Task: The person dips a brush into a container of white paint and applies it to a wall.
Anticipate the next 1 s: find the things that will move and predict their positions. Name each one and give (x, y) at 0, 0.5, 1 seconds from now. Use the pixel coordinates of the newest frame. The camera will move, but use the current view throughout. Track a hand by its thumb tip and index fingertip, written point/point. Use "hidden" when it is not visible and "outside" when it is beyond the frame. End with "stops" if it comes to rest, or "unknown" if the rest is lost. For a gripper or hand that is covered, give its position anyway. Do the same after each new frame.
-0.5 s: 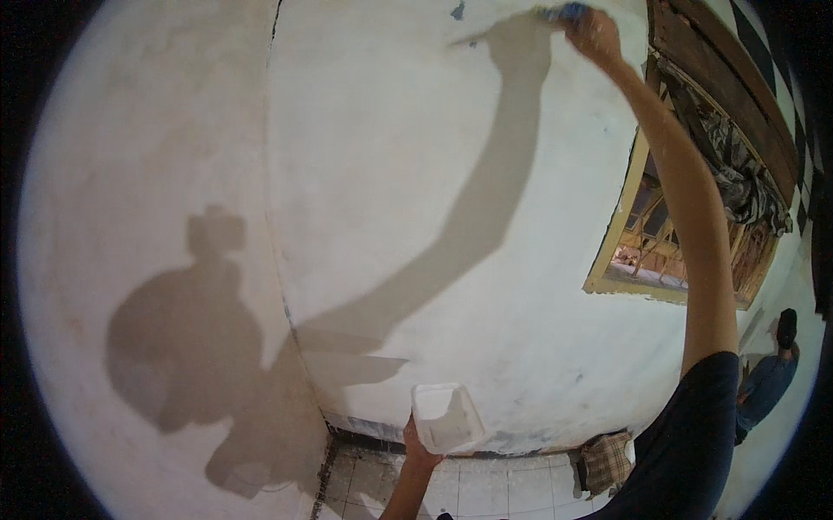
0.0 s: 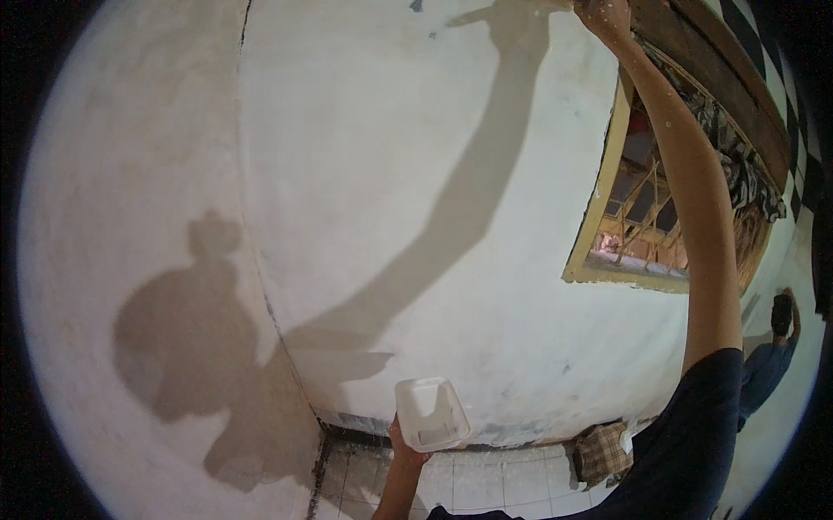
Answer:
blue paintbrush: (565, 4) (598, 33) (606, 69)
white plastic paint container: (431, 413) (443, 416) (455, 416)
left hand: (408, 412)/(424, 398) (410, 413)/(428, 399) (425, 418)/(443, 401)
right hand: outside/(586, 1) (593, 42)/(597, 38) (601, 80)/(607, 71)

